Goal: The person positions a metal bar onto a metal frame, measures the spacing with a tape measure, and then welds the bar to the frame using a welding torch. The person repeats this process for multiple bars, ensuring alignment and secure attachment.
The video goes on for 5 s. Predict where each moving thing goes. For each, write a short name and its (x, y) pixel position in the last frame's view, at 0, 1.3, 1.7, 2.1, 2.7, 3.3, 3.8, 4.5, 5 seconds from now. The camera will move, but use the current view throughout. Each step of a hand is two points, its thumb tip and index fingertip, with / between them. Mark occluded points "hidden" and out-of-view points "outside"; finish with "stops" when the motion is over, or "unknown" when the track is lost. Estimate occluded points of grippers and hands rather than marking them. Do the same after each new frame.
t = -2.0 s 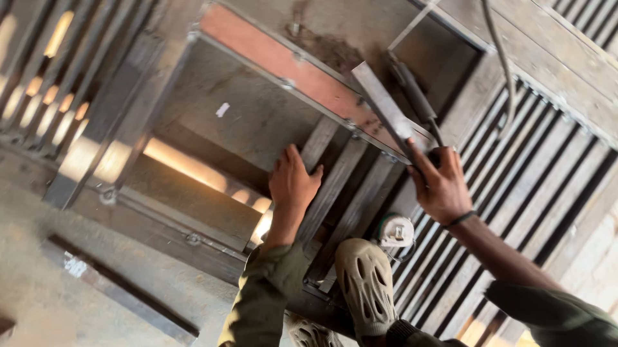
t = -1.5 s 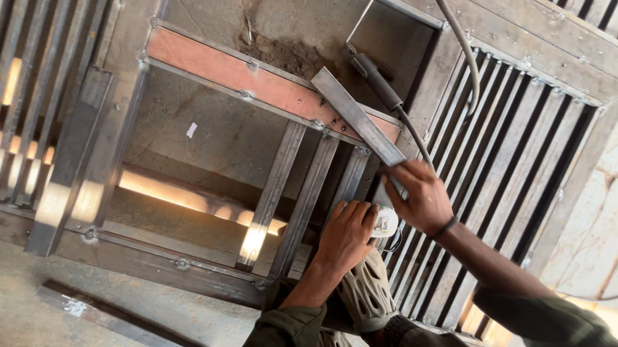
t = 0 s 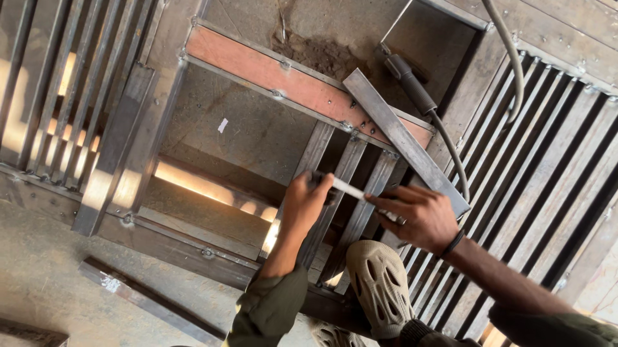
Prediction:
grey steel bar: (407, 143) (407, 143) (407, 143) (407, 143) (397, 123) (330, 107) (312, 104) (315, 106) (318, 107)
green and white tape measure: (398, 212) (383, 168) (383, 168) (410, 220) (424, 241) stops
left hand: (330, 176)/(330, 185) (317, 172)/(301, 143) (317, 172)/(301, 143) (319, 170)/(301, 143) (317, 177)/(300, 181) (321, 174)/(301, 169) (321, 166)/(304, 164) stops
right hand: (378, 212)/(370, 198) (369, 169)/(370, 165) (370, 172)/(371, 164) (404, 226)/(409, 206) (420, 182)/(439, 147) (386, 124)/(356, 94) (339, 101)/(327, 92) (337, 105)/(338, 89) (346, 100)/(337, 91)

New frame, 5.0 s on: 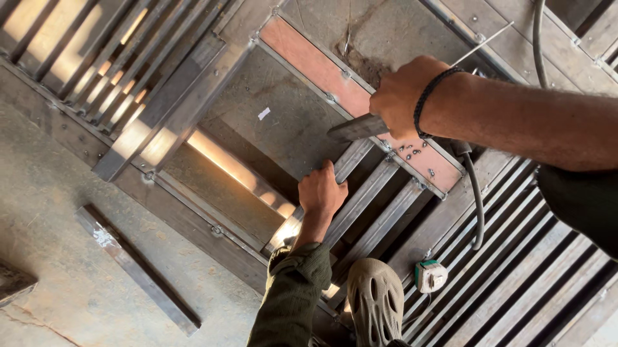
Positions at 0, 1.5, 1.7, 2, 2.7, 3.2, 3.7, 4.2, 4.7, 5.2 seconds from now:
grey steel bar: (375, 122) (424, 149) stops
green and white tape measure: (431, 276) (431, 276) (431, 276) (431, 276) (423, 260) (417, 259) (410, 209) (401, 199) (415, 197) (412, 195)
left hand: (341, 182)/(327, 175) (341, 183)/(324, 175) (341, 183)/(325, 175) (349, 181)/(328, 160) (413, 254)/(400, 249) (364, 210)/(360, 217) (368, 176)/(359, 177) (360, 161)/(357, 167) (349, 185)/(334, 149) (335, 187)/(330, 155)

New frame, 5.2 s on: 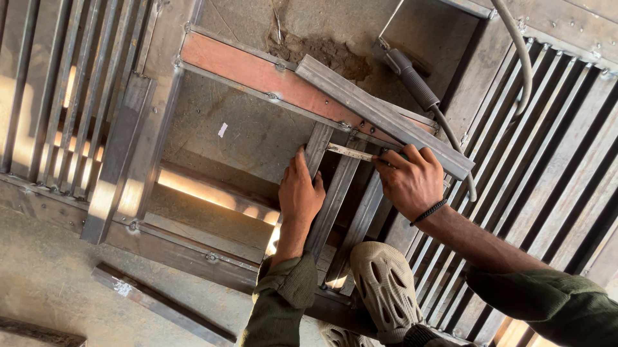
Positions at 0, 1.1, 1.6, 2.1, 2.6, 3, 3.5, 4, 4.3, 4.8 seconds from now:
green and white tape measure: (390, 163) (388, 167) (421, 220) (424, 229) (426, 228) (345, 266) (324, 283) (323, 282) (334, 278) (411, 237)
left hand: (317, 176)/(300, 147) (317, 175)/(299, 147) (325, 171)/(301, 148) (315, 197)/(293, 167) (295, 195)/(279, 178) (339, 239)/(344, 251) (307, 254)/(304, 260) (296, 238)/(292, 252) (286, 225)/(281, 229) (305, 195)/(282, 178)
right hand: (385, 169)/(377, 161) (380, 173)/(375, 162) (409, 215)/(414, 185) (423, 182)/(429, 167) (420, 240)/(446, 202) (353, 267)/(359, 235) (329, 277)/(331, 255) (322, 273)/(316, 259) (338, 262)/(336, 245) (416, 204)/(421, 199)

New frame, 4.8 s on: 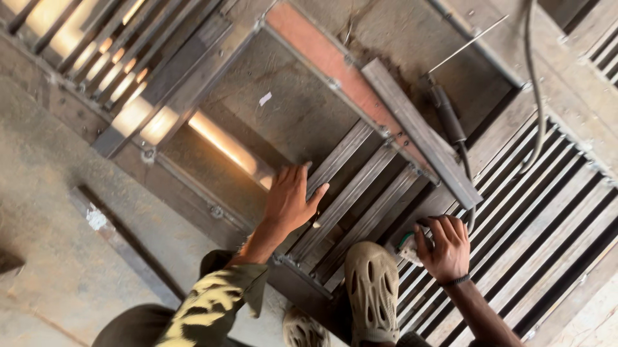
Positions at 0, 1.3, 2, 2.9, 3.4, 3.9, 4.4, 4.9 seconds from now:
welding torch with electrode: (447, 114) (526, 95) (499, 185) (392, 218) (398, 212) (428, 210) (488, 180) (395, 214)
left hand: (326, 185)/(307, 163) (332, 155)/(313, 183) (331, 157)/(315, 187) stops
right hand: (417, 226)/(422, 223) (511, 114)/(543, 88) (481, 209)/(495, 182) (381, 231)/(399, 204) (390, 223)/(408, 201) (415, 210)/(440, 190) (452, 194)/(481, 182) (388, 223)/(404, 202)

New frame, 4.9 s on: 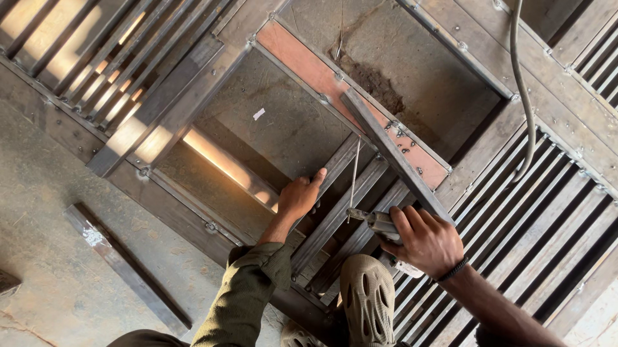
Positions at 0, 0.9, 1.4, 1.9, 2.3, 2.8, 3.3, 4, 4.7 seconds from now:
right hand: (382, 236)/(397, 214) (386, 244)/(398, 215) (387, 244)/(399, 215) (386, 242)/(399, 213) (383, 244)/(398, 220) (381, 236)/(399, 213) (386, 240)/(398, 213) (386, 240)/(401, 214) (383, 250)/(397, 225)

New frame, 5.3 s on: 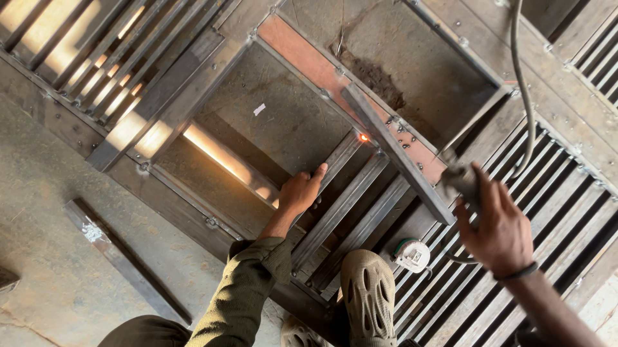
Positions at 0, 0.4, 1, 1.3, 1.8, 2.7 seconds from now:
grey steel bar: (398, 154) (398, 154) (398, 154) (398, 154) (398, 154) (392, 139)
welding torch with electrode: (466, 185) (467, 111) (432, 122) (434, 126) (436, 139) (436, 139)
left hand: (323, 166)/(313, 194) (323, 165)/(313, 189) (324, 165)/(315, 191) (323, 166)/(314, 192) (325, 167)/(314, 184) (289, 222)/(277, 220)
right hand: (460, 198)/(476, 168) (459, 129)/(450, 104) (426, 133)/(430, 117) (428, 131)/(431, 123) (435, 123)/(438, 115) (408, 178)/(430, 151)

